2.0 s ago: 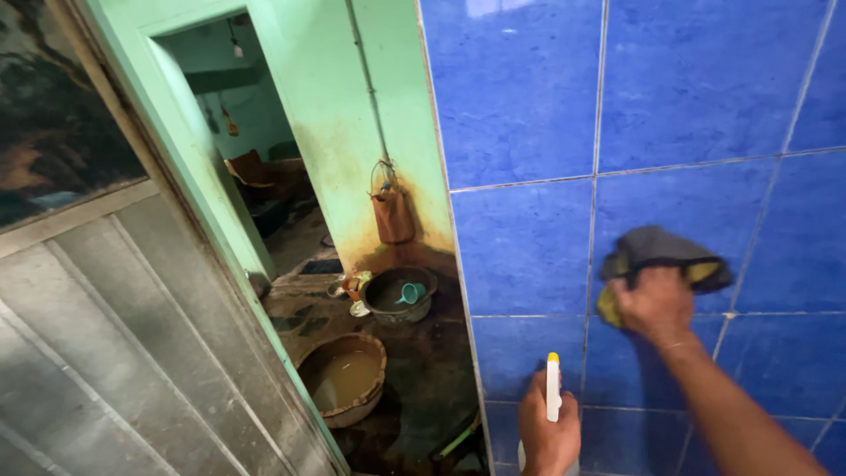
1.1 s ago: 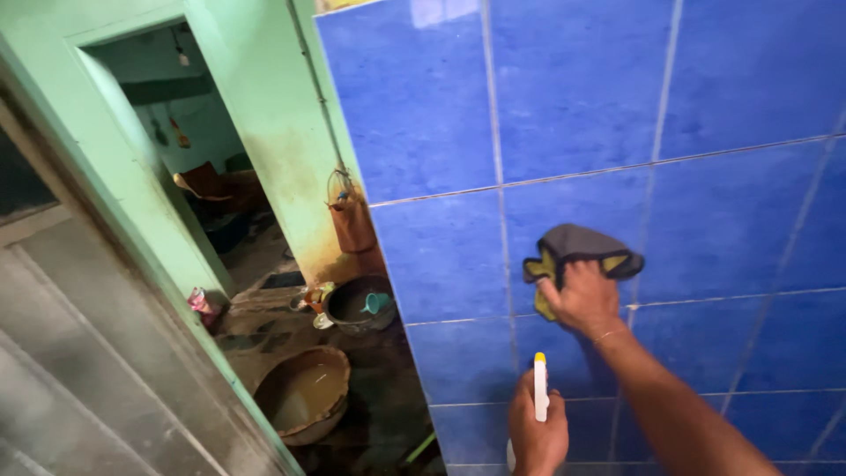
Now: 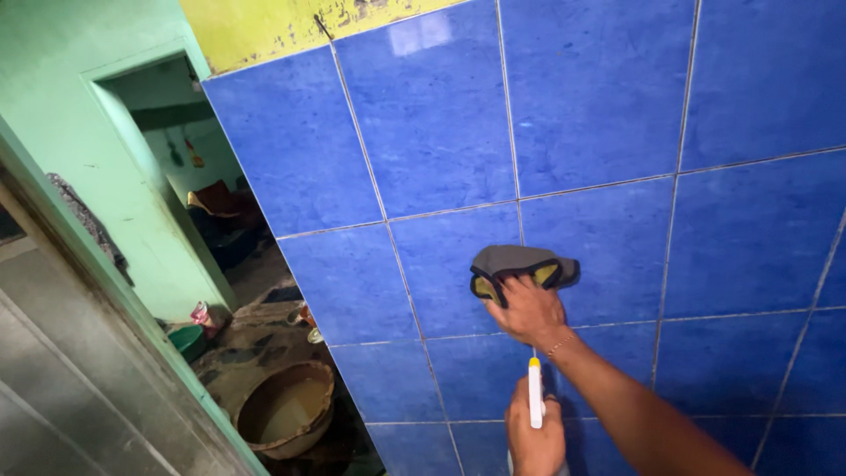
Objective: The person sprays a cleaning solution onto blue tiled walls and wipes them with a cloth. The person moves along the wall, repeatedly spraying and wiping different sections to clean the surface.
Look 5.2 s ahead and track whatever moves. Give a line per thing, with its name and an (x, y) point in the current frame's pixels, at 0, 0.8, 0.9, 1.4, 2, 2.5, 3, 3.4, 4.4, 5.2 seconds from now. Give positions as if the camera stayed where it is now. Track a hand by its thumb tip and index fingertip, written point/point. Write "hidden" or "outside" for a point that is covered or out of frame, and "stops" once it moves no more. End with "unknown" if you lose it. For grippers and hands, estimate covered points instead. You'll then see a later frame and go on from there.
grey and yellow cloth: (522, 267) (685, 241) (574, 228) (637, 198) (747, 209) (732, 208) (631, 245) (529, 277) (409, 319) (412, 309)
white spray bottle with yellow nozzle: (535, 398) (575, 397) (559, 394) (544, 383) (627, 416) (572, 475) outside outside (427, 472) (429, 439)
left hand: (548, 397)/(538, 372) (585, 400)/(585, 374) (568, 400)/(569, 372) (555, 385)/(553, 360) (633, 419)/(632, 395) (576, 474)/(571, 447) outside/(513, 457) outside/(451, 458) (431, 472)/(426, 445) (431, 442)/(426, 422)
right hand: (486, 304)/(490, 280) (621, 243)/(659, 212) (523, 256)/(539, 225) (578, 212)/(625, 173) (667, 200)/(725, 166) (660, 210)/(710, 176) (566, 251)/(599, 220) (479, 288)/(499, 258) (380, 346)/(390, 318) (386, 332)/(395, 300)

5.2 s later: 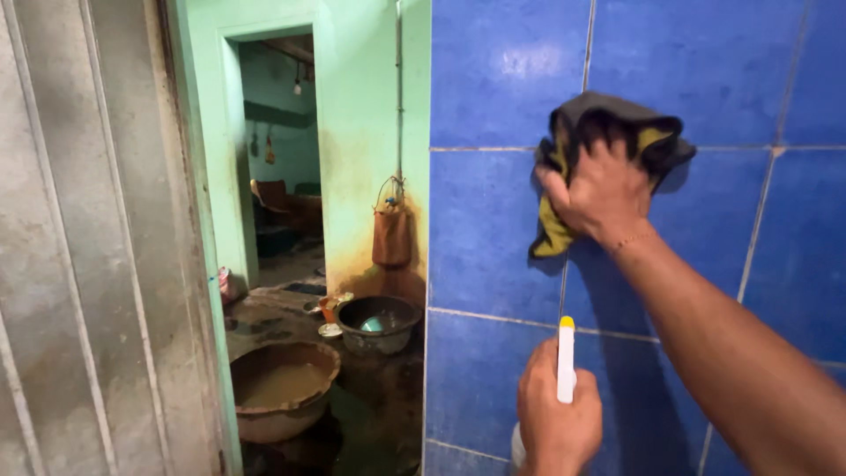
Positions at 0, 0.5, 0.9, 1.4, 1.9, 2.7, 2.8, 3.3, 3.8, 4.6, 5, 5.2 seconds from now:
grey and yellow cloth: (601, 139) (571, 156) (548, 84) (512, 197) (542, 86) (584, 177) (613, 140) (600, 258) (704, 117) (793, 168) (844, 132) (821, 212)
white spray bottle with yellow nozzle: (566, 368) (556, 331) (543, 309) (530, 327) (522, 328) (542, 341) (549, 338) (597, 377) (648, 355) (792, 382) outside (834, 405)
left hand: (573, 370)/(564, 340) (566, 340)/(562, 325) (550, 318)/(549, 308) (537, 325)/(530, 305) (533, 328)/(527, 307) (554, 342)/(546, 314) (561, 338)/(553, 309) (614, 378)/(611, 358) (669, 362)/(664, 346) (827, 385)/(813, 378) outside outside
right hand: (541, 176)/(572, 128) (519, 194)/(546, 160) (500, 85)/(528, 22) (477, 241)/(489, 205) (488, 100)/(515, 68) (538, 201)/(560, 164) (561, 155)/(587, 104) (553, 296)/(567, 258) (638, 121)/(688, 50) (702, 195)/(745, 135) (744, 131)/(804, 61) (732, 230)/(785, 165)

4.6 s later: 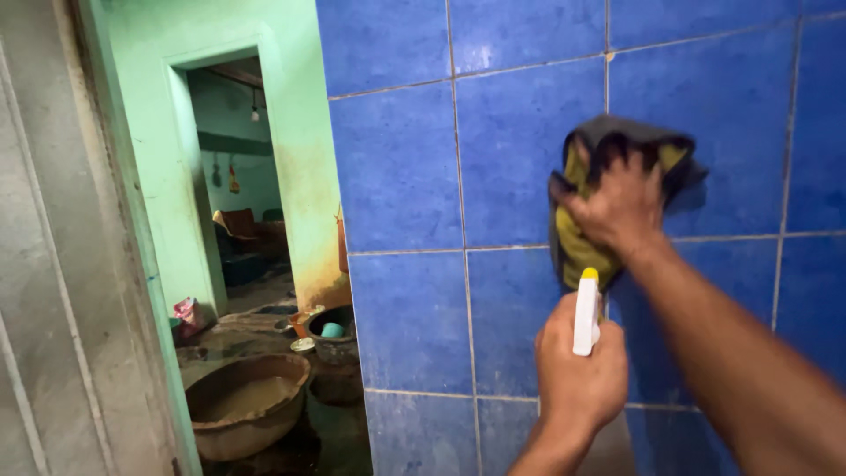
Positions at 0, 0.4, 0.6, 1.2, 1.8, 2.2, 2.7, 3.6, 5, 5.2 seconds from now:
grey and yellow cloth: (611, 165) (629, 135) (635, 197) (715, 162) (732, 247) (787, 320) (777, 336) (784, 203) (829, 210) (830, 183)
white spray bottle with yellow nozzle: (586, 323) (618, 298) (621, 337) (701, 335) (789, 367) outside outside (696, 333) (735, 320) (737, 329)
left hand: (604, 320)/(600, 317) (635, 295)/(631, 290) (641, 333)/(632, 327) (726, 333)/(718, 327) (822, 367)/(808, 349) outside outside (737, 235)/(705, 211) (743, 256)/(685, 192) (750, 269)/(713, 213)
right hand: (552, 193)/(578, 143) (563, 141)/(597, 86) (578, 218)/(607, 164) (635, 168)/(681, 105) (659, 266)/(691, 211) (694, 325)/(716, 287) (708, 342)/(720, 317) (714, 213)/(761, 148) (760, 217)/(779, 162) (767, 189)/(789, 142)

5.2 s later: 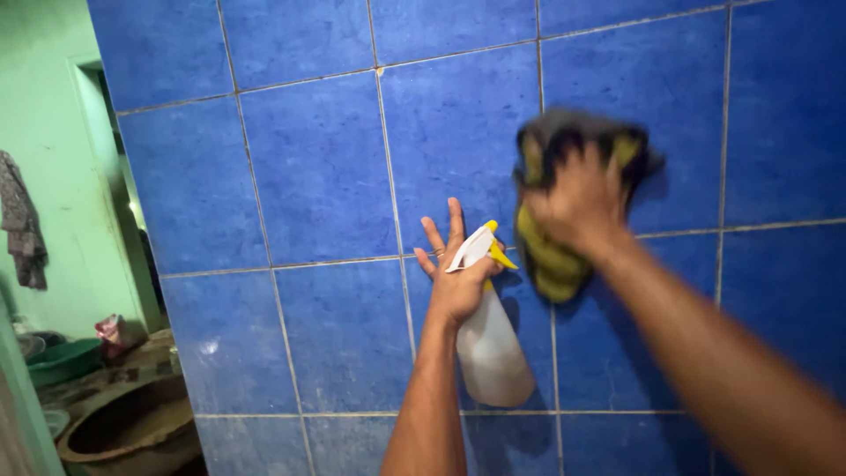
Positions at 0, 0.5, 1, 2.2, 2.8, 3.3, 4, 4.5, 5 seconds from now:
grey and yellow cloth: (575, 185) (582, 227) (599, 138) (622, 247) (655, 179) (588, 138) (590, 229) (598, 178) (636, 172)
left hand: (498, 268)/(482, 213) (509, 264)/(482, 205) (513, 259)/(501, 212) (511, 258)/(500, 210) (508, 263)/(502, 221) (514, 270)/(507, 231) (515, 258)/(520, 231) (514, 260)/(513, 223) (518, 257)/(521, 232)
right hand: (526, 190)/(545, 145) (528, 233)/(545, 176) (547, 143)/(575, 75) (570, 247)/(597, 190) (597, 166)/(638, 114) (530, 134)/(560, 78) (544, 238)/(557, 185) (549, 179)/(576, 122) (577, 165)/(613, 107)

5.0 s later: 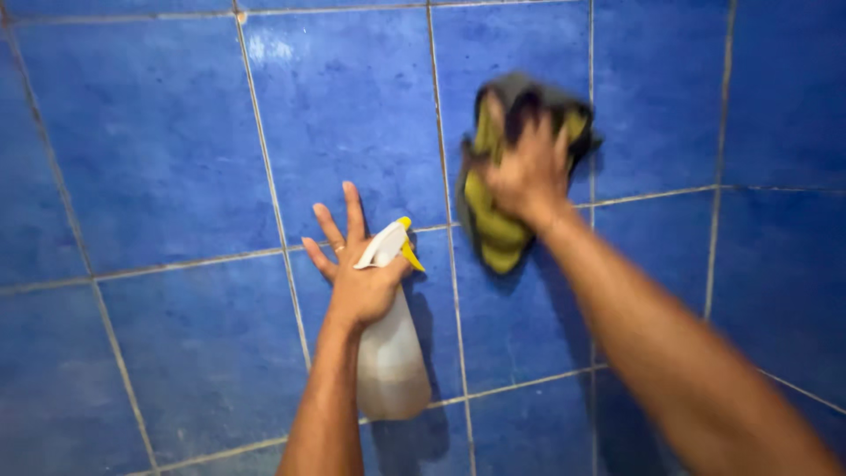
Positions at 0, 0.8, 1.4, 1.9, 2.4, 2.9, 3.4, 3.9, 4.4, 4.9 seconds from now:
grey and yellow cloth: (518, 159) (475, 234) (467, 239) (518, 105) (540, 253) (594, 246) (568, 223) (425, 218) (598, 141) (564, 111)
white spray bottle with yellow nozzle: (390, 337) (376, 349) (381, 339) (384, 333) (443, 345) (591, 354) (489, 422) (450, 428) (469, 397) (438, 387)
left hand: (411, 263)/(411, 233) (397, 268)/(392, 232) (400, 268)/(402, 236) (402, 260)/(403, 228) (468, 251)/(456, 217) (625, 242)/(603, 228) (509, 356)/(499, 345) (466, 348)/(457, 332) (493, 347)/(487, 335) (458, 337)/(452, 323)
right hand: (461, 154)/(490, 90) (427, 234)/(436, 176) (430, 251)/(428, 202) (461, 92)/(496, 26) (497, 244)/(531, 195) (512, 252)/(534, 212) (522, 200)/(571, 157) (405, 236)/(394, 187) (554, 84)/(607, 71) (504, 73)/(561, 26)

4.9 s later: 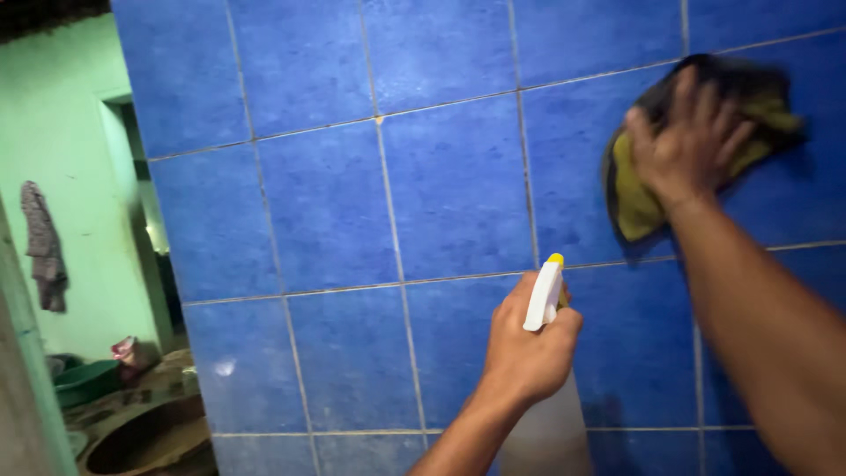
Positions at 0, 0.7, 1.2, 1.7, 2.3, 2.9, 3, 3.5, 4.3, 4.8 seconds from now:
grey and yellow cloth: (690, 139) (617, 218) (561, 170) (569, 157) (475, 239) (451, 187) (427, 215) (407, 189) (397, 333) (368, 235)
white spray bottle with yellow nozzle: (545, 350) (530, 421) (473, 342) (450, 341) (402, 344) (375, 357) (360, 370) (358, 395) (350, 442) (302, 472)
left hand: (564, 314)/(561, 305) (545, 337)/(538, 326) (488, 347)/(485, 336) (466, 350)/(461, 343) (414, 344)/(408, 339) (387, 361)/(385, 352) (374, 373)/(371, 362) (370, 399)/(366, 385) (360, 446)/(357, 425) (303, 469)/(305, 442)
right hand: (627, 110)/(689, 65) (580, 233)/(592, 203) (504, 173)/(542, 144) (505, 139)/(557, 100) (437, 256)/(444, 219) (412, 211)/(418, 177) (397, 238)/(403, 208) (347, 189)/(383, 142) (372, 354)/(370, 322) (330, 244)/(334, 193)

